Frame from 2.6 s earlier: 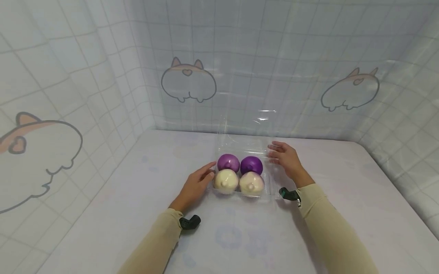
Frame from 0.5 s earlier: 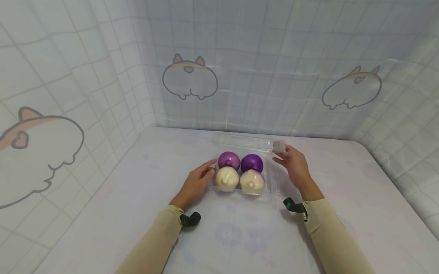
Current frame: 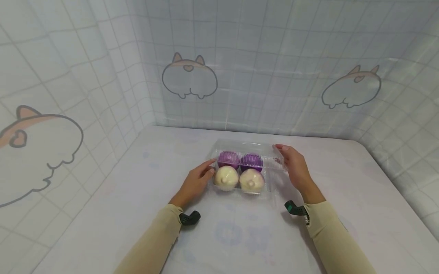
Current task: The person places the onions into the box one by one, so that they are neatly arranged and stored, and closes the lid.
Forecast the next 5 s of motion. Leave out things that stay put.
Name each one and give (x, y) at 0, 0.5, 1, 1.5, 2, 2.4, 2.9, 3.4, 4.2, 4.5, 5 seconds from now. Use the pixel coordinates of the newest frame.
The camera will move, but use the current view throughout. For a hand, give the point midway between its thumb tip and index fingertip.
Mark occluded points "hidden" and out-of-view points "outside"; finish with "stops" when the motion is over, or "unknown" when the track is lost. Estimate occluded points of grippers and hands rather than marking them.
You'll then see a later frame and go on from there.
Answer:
right hand: (275, 147) (273, 151) (272, 154) (271, 157) (271, 157) (271, 157) (271, 157) (270, 157) (269, 158) (271, 159) (273, 163)

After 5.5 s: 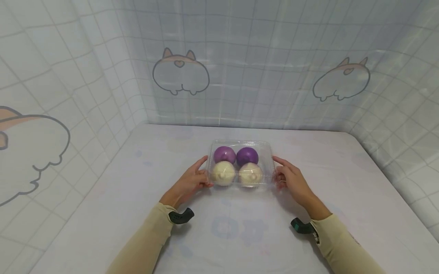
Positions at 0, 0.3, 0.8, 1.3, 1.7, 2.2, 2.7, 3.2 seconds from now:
right hand: (271, 163) (270, 165) (270, 170) (268, 170) (268, 170) (269, 172) (270, 172) (271, 168)

